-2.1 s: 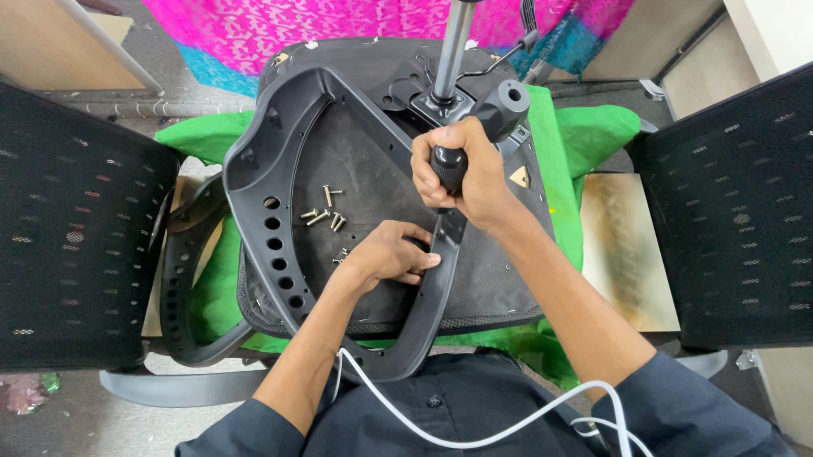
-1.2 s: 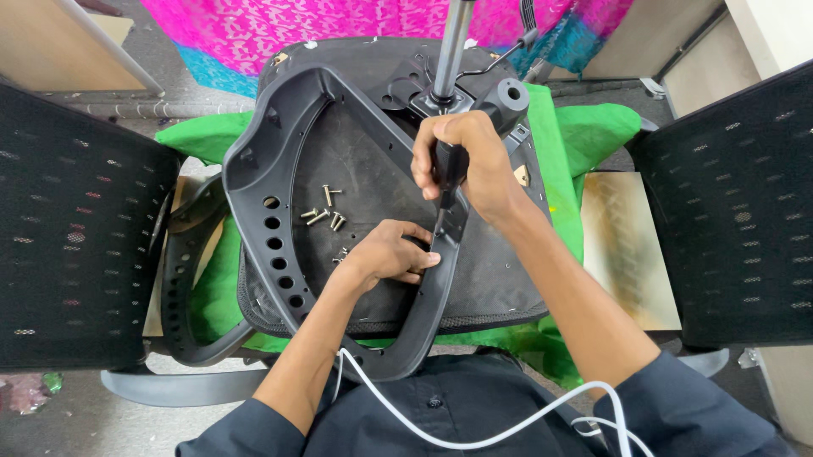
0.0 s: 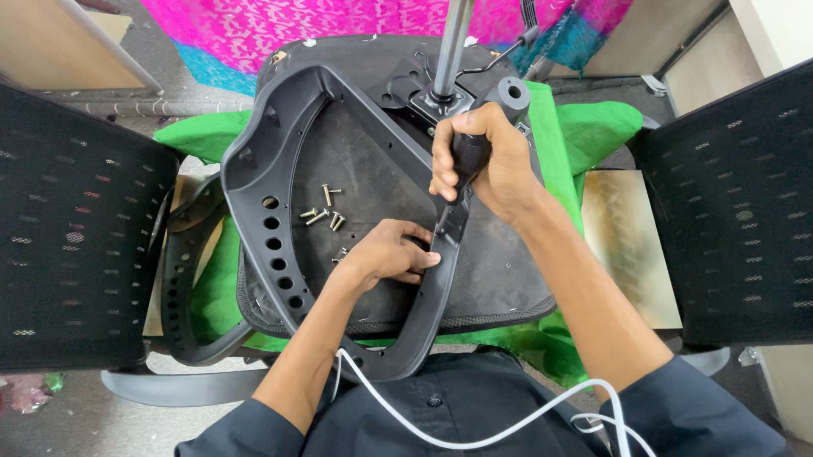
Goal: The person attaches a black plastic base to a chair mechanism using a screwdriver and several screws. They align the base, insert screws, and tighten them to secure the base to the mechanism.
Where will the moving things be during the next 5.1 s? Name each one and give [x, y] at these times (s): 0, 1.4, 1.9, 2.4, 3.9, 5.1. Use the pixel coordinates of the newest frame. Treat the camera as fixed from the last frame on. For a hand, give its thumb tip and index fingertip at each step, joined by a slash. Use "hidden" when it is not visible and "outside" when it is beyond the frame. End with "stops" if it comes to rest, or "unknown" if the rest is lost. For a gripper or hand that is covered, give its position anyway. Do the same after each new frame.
black-handled screwdriver: [462, 173] [449, 178] [445, 170] [447, 176] [453, 172] [442, 178]
right hand: [466, 118]/[452, 166] [463, 116]/[441, 158] [451, 104]/[421, 134] [431, 123]/[416, 161] [434, 120]/[450, 163] [437, 127]/[421, 161]

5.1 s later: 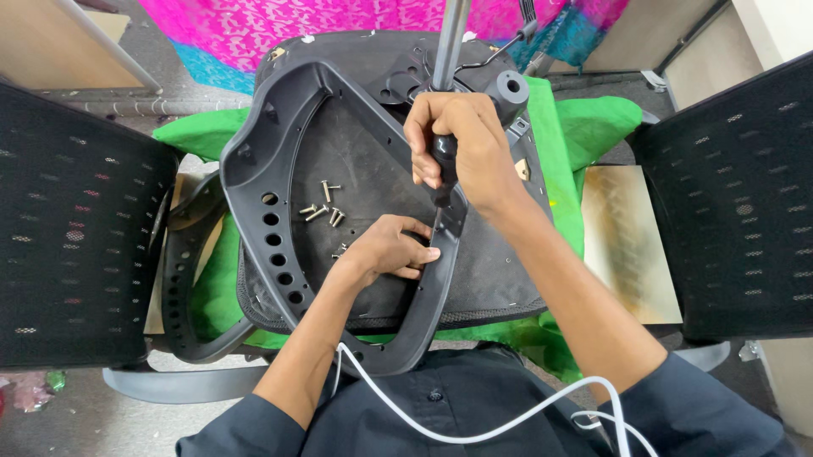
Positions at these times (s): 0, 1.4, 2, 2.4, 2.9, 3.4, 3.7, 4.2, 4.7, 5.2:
black-handled screwdriver: [443, 171] [447, 165] [444, 172] [452, 177] [435, 175] [445, 172] [456, 166] [439, 164] [442, 164] [456, 158]
right hand: [439, 120]/[422, 154] [463, 99]/[437, 152] [441, 121]/[425, 144] [445, 126]/[435, 173] [438, 113]/[422, 147] [422, 131]/[419, 119] [460, 181]/[448, 142] [433, 159]/[464, 146] [421, 148]/[439, 121] [469, 159]/[448, 128]

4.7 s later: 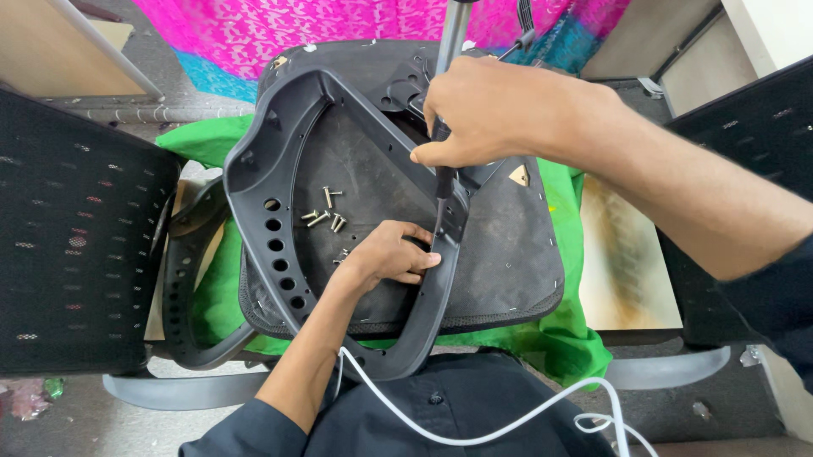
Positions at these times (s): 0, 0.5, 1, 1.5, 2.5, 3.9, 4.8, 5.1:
black-handled screwdriver: [443, 174] [457, 167] [450, 184] [452, 172] [455, 175] [455, 172] [460, 174] [459, 179]
left hand: [439, 257]/[435, 243] [437, 258]/[434, 244] [437, 259]/[434, 247] [435, 258]/[432, 245] [436, 256]/[431, 244] [435, 258]/[432, 246] [437, 253]/[428, 257] [437, 255]/[427, 258]
right hand: [422, 158]/[440, 131] [470, 169]/[449, 138] [420, 172]/[467, 145] [470, 179]/[451, 152] [466, 188]/[443, 154] [446, 188]/[438, 142] [466, 186]/[455, 151] [442, 168]/[490, 133]

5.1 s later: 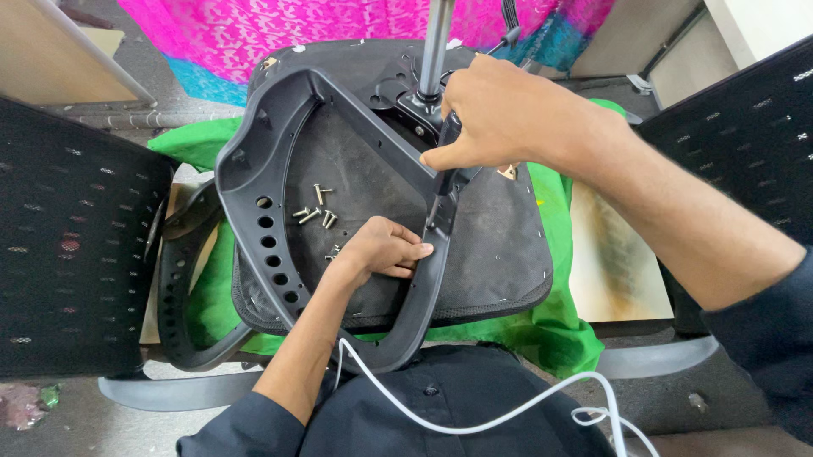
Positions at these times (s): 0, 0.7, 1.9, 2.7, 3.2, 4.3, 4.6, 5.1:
black-handled screwdriver: [447, 170] [448, 159] [451, 160] [455, 158] [454, 156] [445, 157] [444, 157] [437, 157]
right hand: [430, 160]/[477, 124] [446, 169]/[458, 121] [431, 149]/[480, 105] [442, 148]/[494, 107] [451, 171]/[448, 132] [435, 171]/[449, 123] [409, 156]/[450, 104] [435, 179]/[449, 134]

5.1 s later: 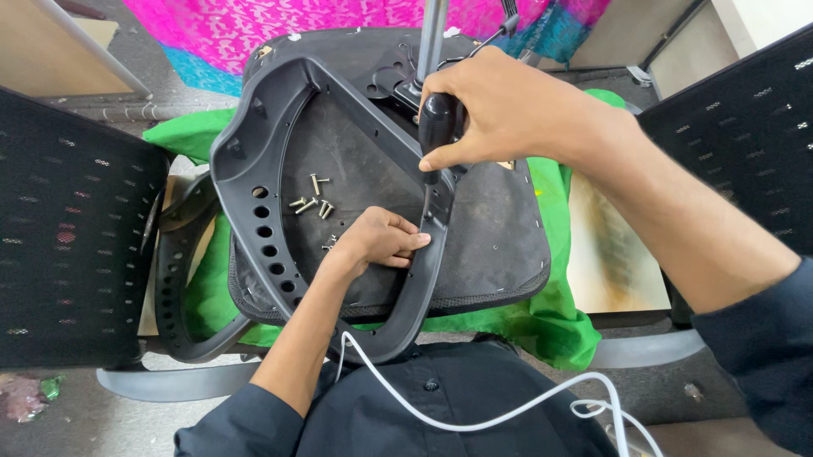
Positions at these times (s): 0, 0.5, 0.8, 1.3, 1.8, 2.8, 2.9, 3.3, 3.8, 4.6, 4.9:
black-handled screwdriver: [434, 147] [447, 142] [455, 155] [439, 195] [453, 207] [460, 204] [459, 204] [461, 201] [459, 201] [457, 203] [491, 196]
small dark screw: hidden hidden hidden hidden hidden [349, 215] [356, 212] [357, 207] [359, 203] [357, 194] [385, 215]
left hand: [428, 237]/[419, 240] [427, 237]/[416, 241] [428, 237]/[413, 237] [348, 244]/[342, 228] [342, 243]/[340, 242] [345, 222]/[348, 230] [346, 205]/[355, 215] [349, 206]/[359, 209] [349, 200]/[357, 203] [345, 199]/[360, 198] [369, 215]/[382, 215]
right hand: [433, 169]/[446, 123] [418, 140]/[473, 118] [452, 141]/[478, 140] [456, 189]/[467, 181] [474, 203]/[485, 192] [503, 196]/[502, 188] [508, 193]/[503, 190] [508, 194]/[504, 187] [502, 195]/[499, 189] [503, 203]/[498, 195] [536, 182]/[533, 179]

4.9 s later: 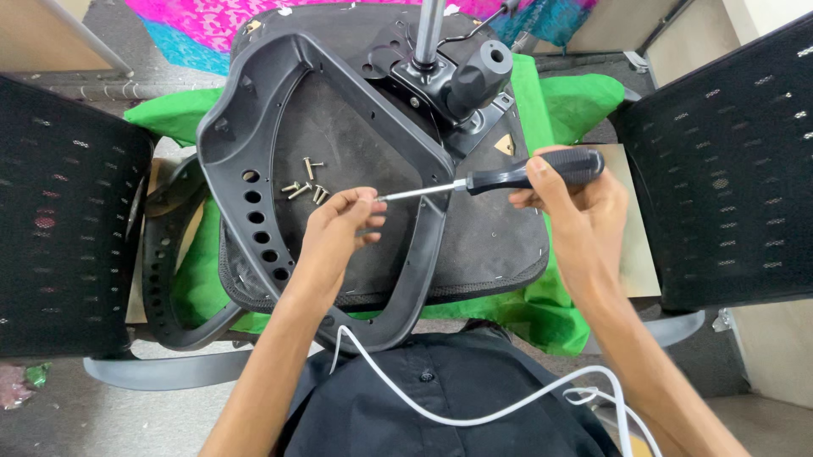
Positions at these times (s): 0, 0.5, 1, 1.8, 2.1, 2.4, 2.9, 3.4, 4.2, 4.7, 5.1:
black-handled screwdriver: [490, 180] [487, 176] [470, 177] [452, 178] [450, 181] [448, 180] [449, 184] [438, 187] [426, 185] [427, 186] [432, 191]
small dark screw: [380, 199] [410, 246] [407, 260] stops
left hand: [364, 199]/[377, 199] [378, 259]/[383, 249] [408, 277]/[398, 261] stops
right hand: [539, 166]/[534, 164] [490, 152]/[502, 145] [465, 169]/[478, 156] [446, 189]/[446, 136] [441, 198]/[457, 138] [431, 203]/[433, 151] [417, 206]/[445, 173] [419, 224]/[434, 185] [407, 224]/[424, 182] [414, 216]/[404, 178] [406, 230]/[432, 190]

